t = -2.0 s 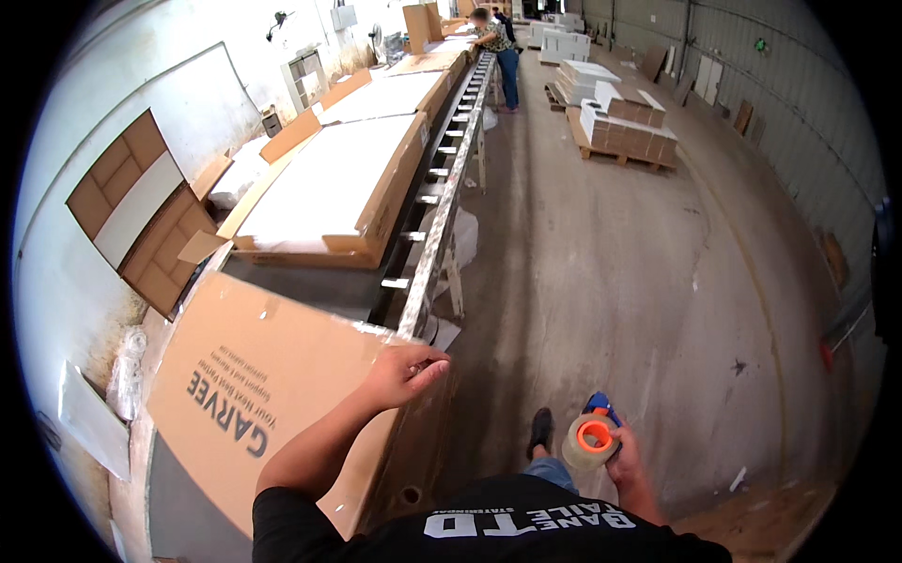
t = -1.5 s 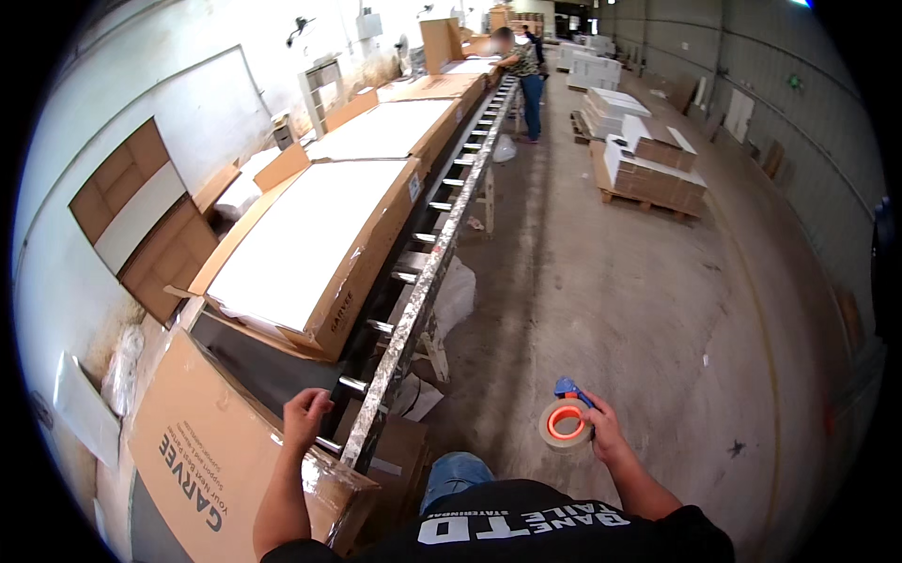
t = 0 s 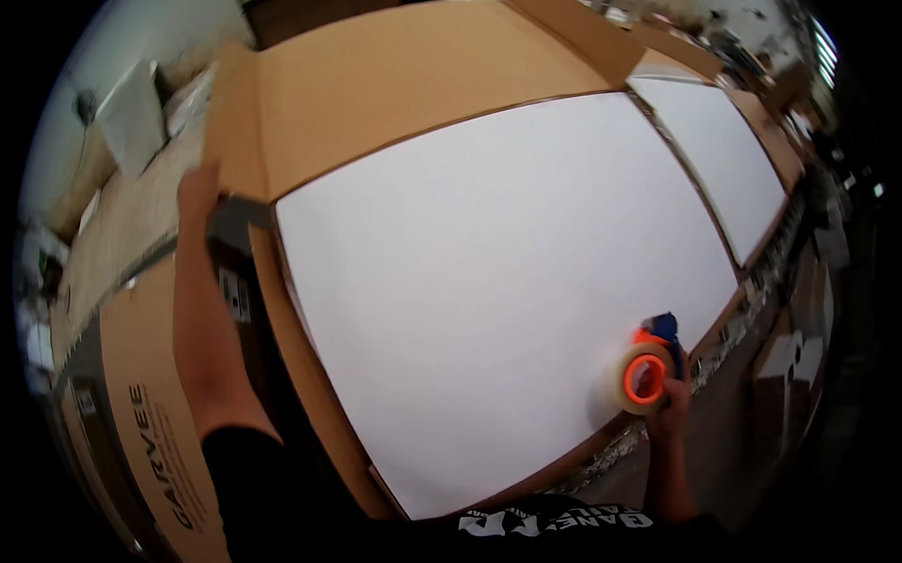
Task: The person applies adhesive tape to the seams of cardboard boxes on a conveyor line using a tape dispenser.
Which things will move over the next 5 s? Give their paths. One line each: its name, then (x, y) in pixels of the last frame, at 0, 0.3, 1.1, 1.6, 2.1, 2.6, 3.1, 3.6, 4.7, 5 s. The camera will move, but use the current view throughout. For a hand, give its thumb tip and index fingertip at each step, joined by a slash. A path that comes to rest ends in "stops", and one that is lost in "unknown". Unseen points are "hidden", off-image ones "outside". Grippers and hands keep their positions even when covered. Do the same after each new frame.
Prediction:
blue and orange tape dispenser: (647, 370) (644, 379) (737, 198) (745, 195) stops
large GARVEE cardboard box: (479, 281) (515, 260) (490, 245) (479, 260) (501, 247) (503, 250) (482, 251) (515, 267) (520, 275) (520, 275)
left hand: (225, 172)/(220, 175) (262, 218)/(259, 228) (244, 248)/(235, 245) (211, 269)/(211, 256) (231, 271)/(227, 259) (239, 271)/(233, 260) (447, 442)/(424, 425) (668, 460)/(673, 421) (524, 463)/(542, 413) (550, 452)/(562, 393)
right hand: (668, 383)/(670, 343) (654, 389)/(660, 348) (750, 201)/(741, 192) (681, 126)/(688, 115) (642, 105)/(634, 103) (640, 114)/(631, 116) (635, 142)/(631, 130) (720, 305)/(716, 285) (772, 252)/(779, 240) (753, 199)/(747, 212)

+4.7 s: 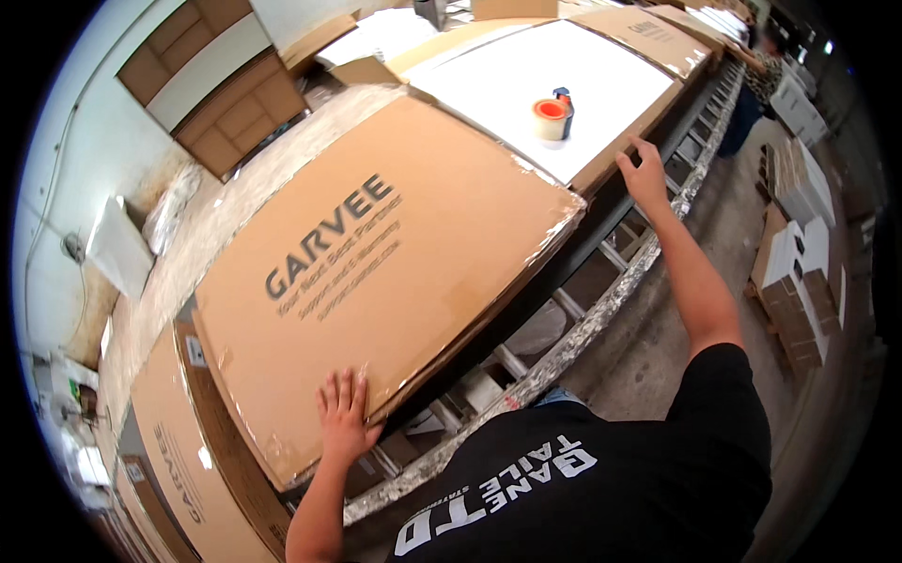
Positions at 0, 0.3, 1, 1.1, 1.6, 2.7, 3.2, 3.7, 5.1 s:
blue and orange tape dispenser: (554, 115) (554, 115) (625, 214) (608, 228) (646, 301) (687, 440) (684, 471) (666, 471) (587, 532)
large GARVEE cardboard box: (381, 281) (381, 281) (414, 296) (405, 284) (419, 305) (415, 370) (417, 377) stops
left hand: (380, 431)/(363, 382) (397, 420)/(375, 364) (300, 183)/(291, 201) (290, 191)/(282, 204) (302, 236)/(291, 249) (554, 456)/(557, 414) (562, 453)/(574, 411) (581, 448)/(563, 410) (521, 490)/(496, 457)
right hand: (615, 155)/(626, 137) (583, 113)/(601, 129) (634, 239)/(629, 223) (601, 253)/(604, 234) (623, 314)/(618, 299) (679, 437)/(677, 425) (689, 459)/(686, 431) (658, 451)/(654, 424) (585, 509)/(585, 471)

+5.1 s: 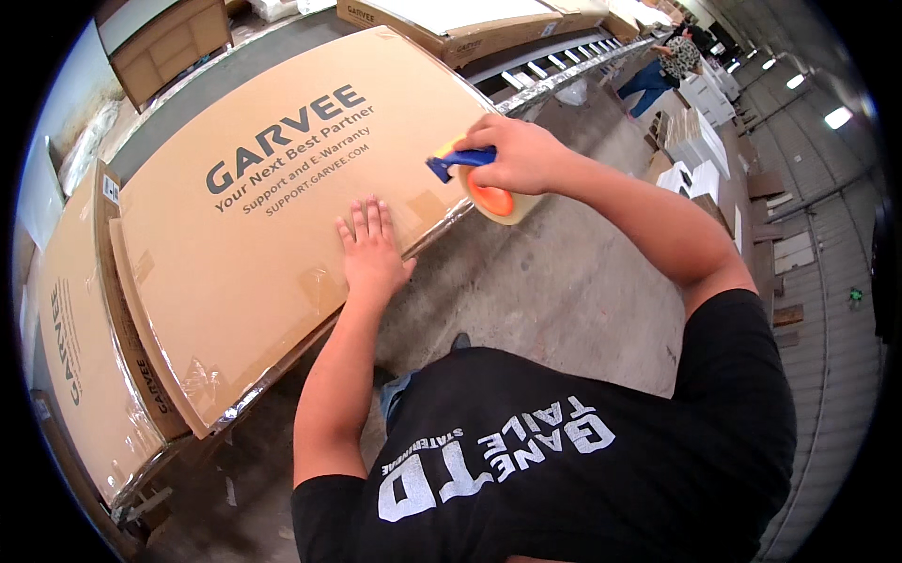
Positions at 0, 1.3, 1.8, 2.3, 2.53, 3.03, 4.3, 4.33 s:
blue and orange tape dispenser: (483, 183) (466, 272) (472, 310) (472, 158) (503, 237) (471, 273) (399, 343) (400, 357)
left hand: (409, 261)/(379, 203) (399, 265)/(373, 207) (417, 250)/(415, 195) (441, 236)/(418, 186) (438, 241)/(417, 190) (442, 235)/(460, 190) (273, 392)/(235, 339) (272, 392)/(234, 339)
right hand: (474, 177)/(464, 151) (471, 291)/(462, 268) (472, 314)/(466, 302) (471, 164)/(466, 146) (506, 251)/(497, 232) (476, 293)/(469, 281) (396, 350)/(387, 324) (402, 359)/(395, 335)

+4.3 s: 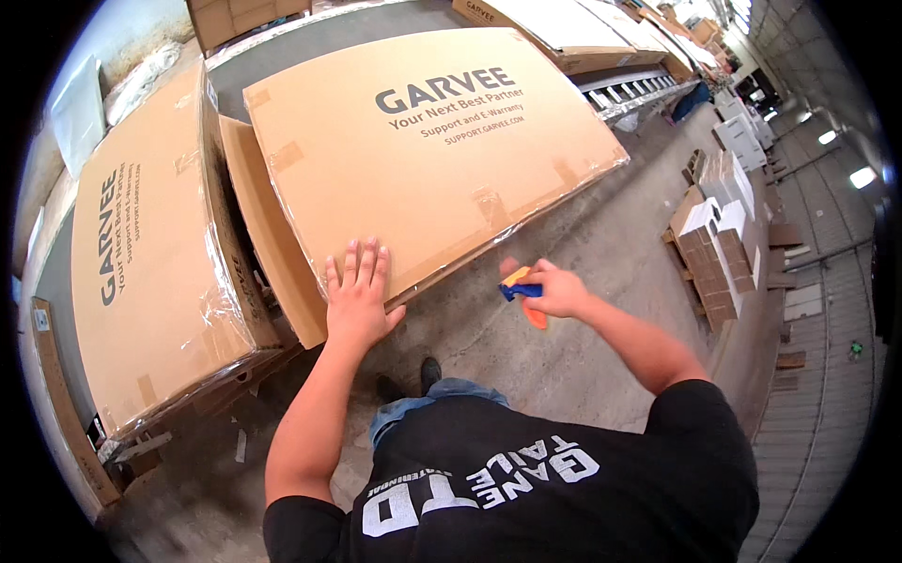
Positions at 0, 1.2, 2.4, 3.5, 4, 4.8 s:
blue and orange tape dispenser: (524, 293) (415, 318) (488, 363) (449, 262) (585, 186) (614, 160)
left hand: (400, 306)/(382, 243) (379, 316)/(339, 254) (413, 371)/(446, 378) (329, 331)/(279, 371) (317, 285)/(311, 333) (467, 220)/(440, 241)
right hand: (528, 293)/(521, 274) (416, 341)/(426, 323) (529, 375)/(496, 388) (448, 310)/(437, 301) (578, 218)/(569, 208) (615, 175)/(611, 171)

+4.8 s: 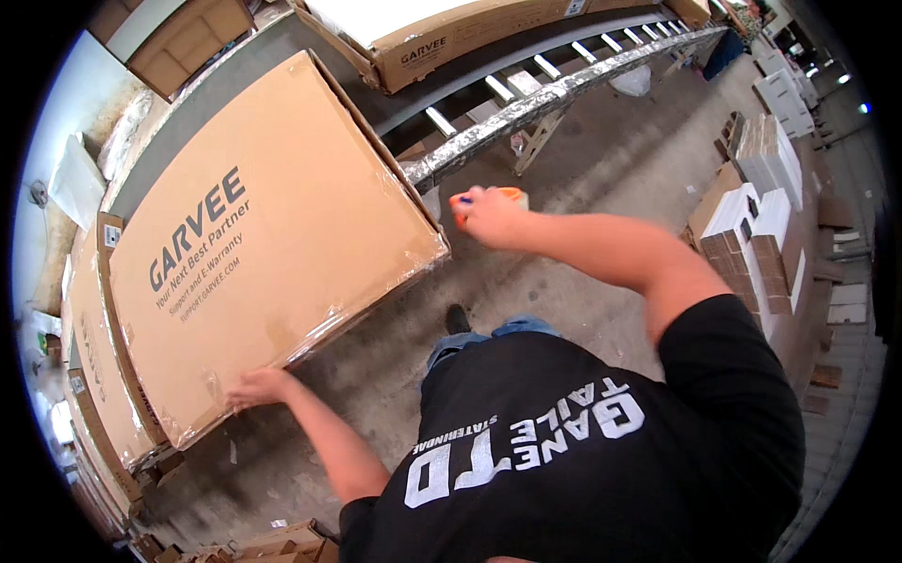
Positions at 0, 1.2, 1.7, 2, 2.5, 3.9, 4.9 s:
blue and orange tape dispenser: (489, 204) (431, 123) (431, 137) (409, 196) (426, 188) (413, 130) (288, 222)
large GARVEE cardboard box: (261, 246) (245, 311) (250, 259) stops
left hand: (237, 372)/(223, 392) (179, 472)/(193, 472) (224, 413)/(229, 433) (198, 399)/(196, 411) (410, 256)/(350, 229) (379, 263)/(317, 273) (385, 274)/(325, 293)
right hand: (489, 232)/(482, 225) (447, 106)/(434, 110) (447, 131)/(425, 129) (435, 188)/(406, 186) (448, 174)/(419, 183) (407, 142)/(390, 147) (316, 226)/(289, 228)

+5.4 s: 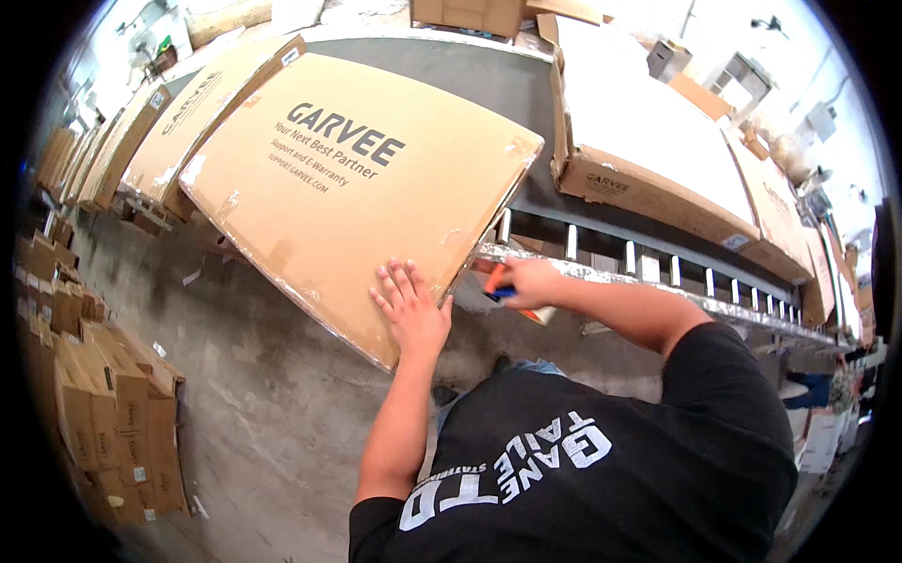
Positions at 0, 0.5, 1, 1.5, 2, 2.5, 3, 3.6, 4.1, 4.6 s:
blue and orange tape dispenser: (513, 291) (486, 295) (578, 312) (570, 324) (553, 317) (440, 368) (439, 433) (561, 319) (581, 276) (658, 149)
large GARVEE cardboard box: (359, 190) (359, 190) (336, 198) (331, 240) (327, 243) (298, 211) (301, 386) (365, 384) (351, 362) (363, 347)
left hand: (446, 298)/(405, 262) (496, 208)/(496, 154) (514, 178)/(513, 155) (508, 297)/(519, 264) (491, 320)/(484, 265) (288, 303)/(281, 287) (286, 424)/(289, 407) (397, 393)/(385, 376) (374, 327)/(377, 337) (413, 285)/(409, 298)
right hand: (508, 305)/(499, 291) (494, 320)/(482, 305) (588, 307)/(582, 289) (585, 317)/(572, 299) (564, 313)/(547, 288) (432, 355)/(435, 349) (422, 419)/(419, 407) (564, 319)/(565, 291) (592, 277)/(597, 252) (672, 141)/(673, 149)

